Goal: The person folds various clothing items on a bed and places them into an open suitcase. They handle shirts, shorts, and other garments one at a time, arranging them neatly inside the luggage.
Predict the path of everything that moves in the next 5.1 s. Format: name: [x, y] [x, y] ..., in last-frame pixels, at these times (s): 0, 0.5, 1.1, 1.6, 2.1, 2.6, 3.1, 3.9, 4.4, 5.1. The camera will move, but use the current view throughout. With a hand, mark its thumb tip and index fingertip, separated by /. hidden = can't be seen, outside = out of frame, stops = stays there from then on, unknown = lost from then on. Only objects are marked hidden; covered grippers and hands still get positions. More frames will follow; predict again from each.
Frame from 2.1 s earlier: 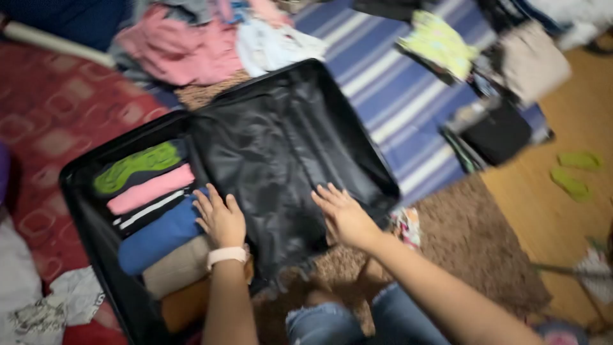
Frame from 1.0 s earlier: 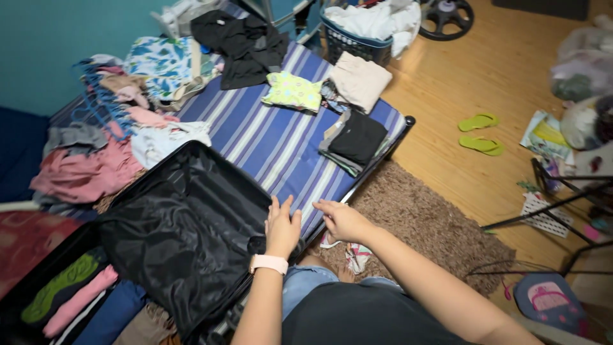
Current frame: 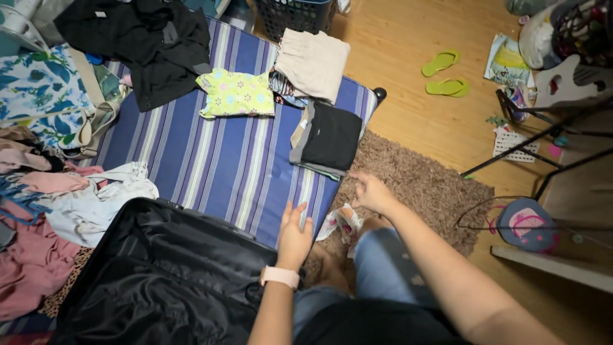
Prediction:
black shirt: [331, 137] [331, 137] [328, 139] [317, 136] [209, 170] [253, 194] [247, 195] [244, 193] [240, 197] [220, 257]
left hand: [309, 219]/[304, 203] [325, 173]/[317, 160] [335, 151]/[325, 136] [311, 152]/[310, 137] [199, 190]/[194, 178] [252, 212]/[250, 207] [239, 207]/[235, 205] [237, 200]/[232, 196] [233, 200]/[225, 197] [204, 263]/[218, 254]
right hand: [358, 188]/[349, 177] [342, 160]/[339, 145] [345, 142]/[359, 130] [327, 141]/[314, 128] [227, 169]/[213, 165] [278, 189]/[257, 191] [249, 182]/[247, 179] [246, 193]/[241, 182] [239, 196]/[231, 188] [231, 268]/[224, 253]

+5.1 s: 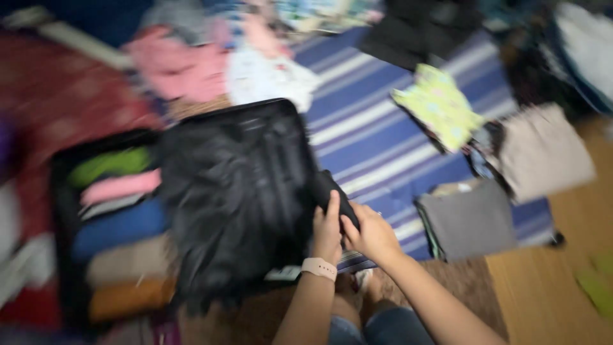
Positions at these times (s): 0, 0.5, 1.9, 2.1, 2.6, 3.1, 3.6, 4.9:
black shirt: [335, 199] [281, 336] [106, 187] [114, 179] [135, 168] [123, 166] [100, 178] hidden
left hand: [332, 194]/[335, 195] [249, 319]/[256, 295] [90, 249]/[106, 239] [87, 246]/[100, 237] [81, 245]/[89, 235] [88, 241]/[94, 231] [94, 238]/[97, 228] [487, 264]/[491, 255]
right hand: [344, 219]/[348, 203] outside/[277, 309] [119, 217]/[132, 181] [121, 190]/[140, 169] [140, 190]/[158, 171] [139, 215]/[141, 193] [114, 227]/[115, 205] [483, 261]/[512, 259]

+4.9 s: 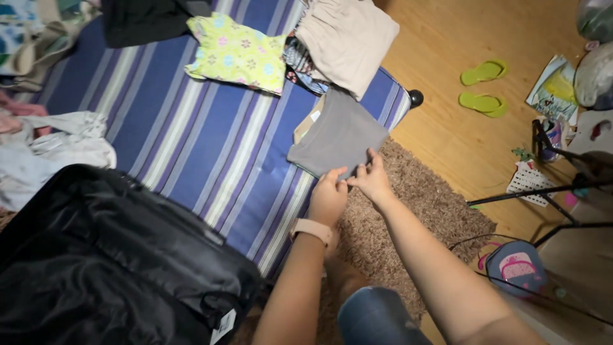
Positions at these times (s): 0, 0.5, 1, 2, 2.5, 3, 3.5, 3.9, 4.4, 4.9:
gray shirt: [340, 137] [340, 134] [272, 155] [226, 162] [227, 160] [224, 161] [211, 162] [172, 194] [138, 344] outside
left hand: [342, 181]/[343, 169] [355, 178]/[345, 148] [252, 177]/[249, 152] [227, 189]/[221, 183] [217, 178]/[209, 176] [224, 187]/[209, 171] [197, 173]/[159, 170] [138, 209]/[151, 195] outside outside
right hand: [352, 170]/[371, 149] [353, 154]/[360, 152] [270, 154]/[276, 143] [253, 168]/[236, 159] [242, 178]/[219, 167] [230, 181]/[212, 160] [221, 176]/[205, 151] [161, 217]/[168, 183] outside outside

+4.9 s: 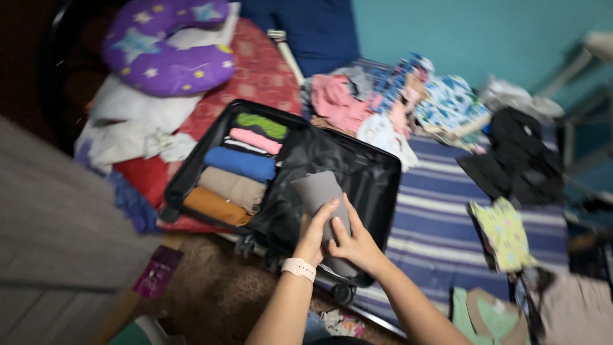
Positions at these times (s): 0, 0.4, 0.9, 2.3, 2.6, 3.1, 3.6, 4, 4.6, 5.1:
gray shirt: [326, 211] [282, 198] [269, 171] [276, 134] [273, 135] [276, 133] [276, 133] hidden hidden hidden
mint green polo shirt with tan collar: [487, 318] [487, 318] [487, 318] [487, 318] [487, 318] [487, 318] [487, 318] [487, 318] [472, 324] [434, 277]
left hand: [333, 202]/[332, 196] [268, 167]/[274, 166] [250, 135]/[260, 145] [237, 148]/[241, 150] [236, 143]/[240, 143] [266, 136]/[271, 136] [373, 234]/[378, 229] [437, 325]/[441, 318] [453, 337]/[456, 333] [417, 285]/[429, 269]
right hand: [331, 232]/[343, 196] [279, 210]/[286, 181] [259, 169]/[273, 158] [257, 147]/[267, 122] [253, 156]/[265, 129] [273, 137]/[278, 125] [383, 237]/[390, 229] [448, 337]/[464, 333] outside/[485, 329] [437, 304]/[438, 285]

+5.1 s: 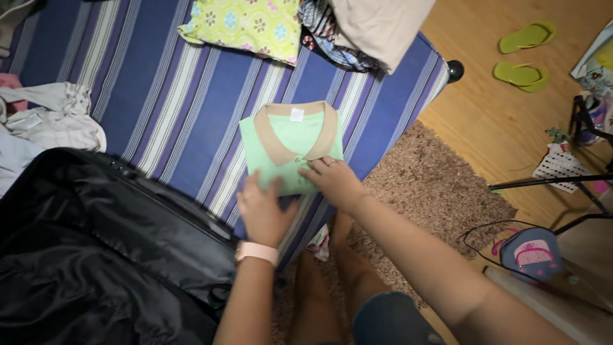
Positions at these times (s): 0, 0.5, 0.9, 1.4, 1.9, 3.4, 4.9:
mint green polo shirt with tan collar: [291, 149] [280, 137] [282, 132] [286, 157] [284, 153] [293, 156] [284, 143]
left hand: [293, 206]/[276, 178] [278, 165]/[279, 153] [280, 170]/[278, 156] [253, 172]/[238, 161] [253, 171]/[242, 167] [282, 190]/[289, 175] [263, 169]/[264, 143]
right hand: [322, 184]/[300, 169] [308, 169]/[294, 146] [277, 174]/[275, 152] [312, 153]/[335, 130] [313, 157]/[328, 150] [308, 196]/[300, 173] [290, 169]/[285, 131]

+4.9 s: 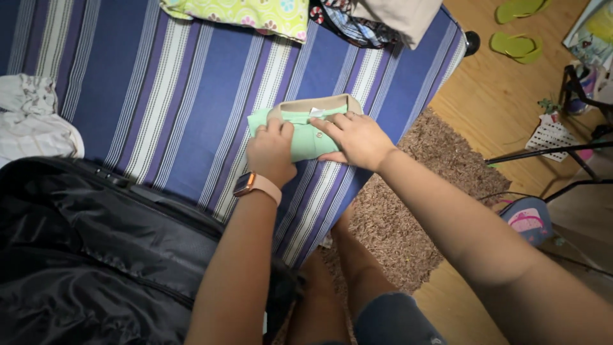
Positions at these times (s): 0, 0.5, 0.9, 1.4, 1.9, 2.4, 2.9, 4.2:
mint green polo shirt with tan collar: [306, 132] [317, 131] [296, 119] [295, 219] outside outside outside outside
left hand: [286, 164]/[288, 134] [295, 159]/[290, 126] [279, 134]/[265, 132] [289, 211]/[286, 184] outside outside outside outside
right hand: [321, 162]/[312, 119] [317, 167]/[306, 124] [302, 147]/[314, 117] [302, 255]/[308, 208] outside outside outside outside

